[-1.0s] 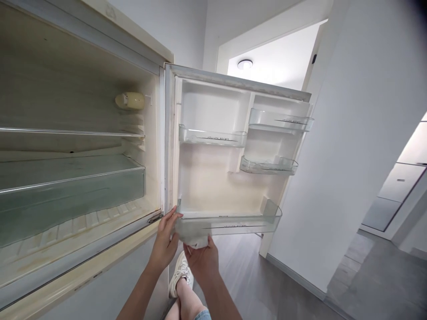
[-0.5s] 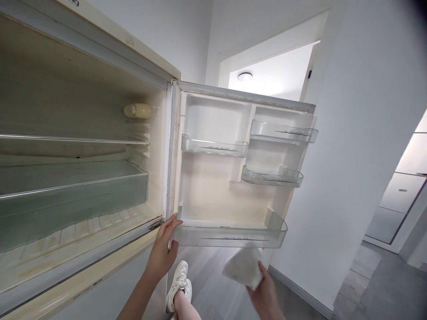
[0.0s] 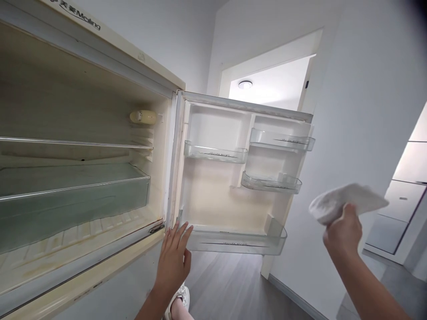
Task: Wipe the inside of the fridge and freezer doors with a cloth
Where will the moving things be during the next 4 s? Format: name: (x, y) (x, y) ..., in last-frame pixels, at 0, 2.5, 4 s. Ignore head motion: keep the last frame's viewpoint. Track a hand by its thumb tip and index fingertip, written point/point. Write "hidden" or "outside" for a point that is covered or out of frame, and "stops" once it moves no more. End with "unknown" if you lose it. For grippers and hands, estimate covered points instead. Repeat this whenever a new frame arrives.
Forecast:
left hand: (183, 248)/(193, 228) (200, 253)/(207, 247) (201, 249)/(211, 232)

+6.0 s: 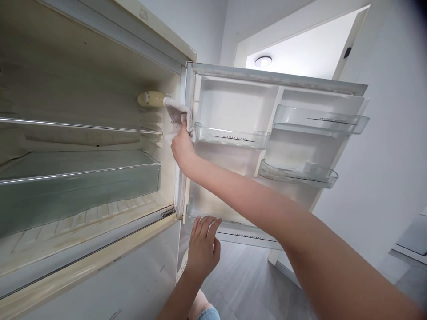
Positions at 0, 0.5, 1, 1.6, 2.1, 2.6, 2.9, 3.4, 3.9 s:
white cloth: (179, 116) (177, 153) (178, 184) (175, 206) (144, 275) (248, 218) outside (412, 156) (385, 141)
white fridge door with clear shelves: (264, 153) (264, 154) (264, 154) (263, 153) (261, 157) (255, 158) (255, 157) (256, 155) (259, 151)
left hand: (211, 237)/(222, 221) (210, 238)/(220, 224) (211, 241)/(216, 236) (214, 237)/(218, 219) (209, 238)/(219, 220) (211, 238)/(216, 229) (208, 237)/(217, 222) stops
right hand: (181, 150)/(179, 148) (180, 181)/(177, 177) (178, 209)/(175, 206) (174, 222)/(182, 222) (156, 282)/(157, 278) (267, 205)/(256, 205) outside unknown

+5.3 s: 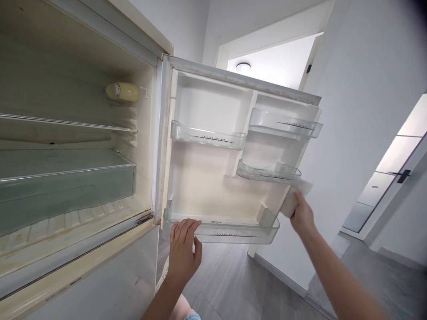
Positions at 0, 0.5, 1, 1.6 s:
white cloth: (294, 197) (335, 89) (321, 154) (287, 220)
right hand: (294, 192)/(290, 190) (345, 97)/(333, 89) (316, 157)/(310, 150) (285, 219)/(281, 211)

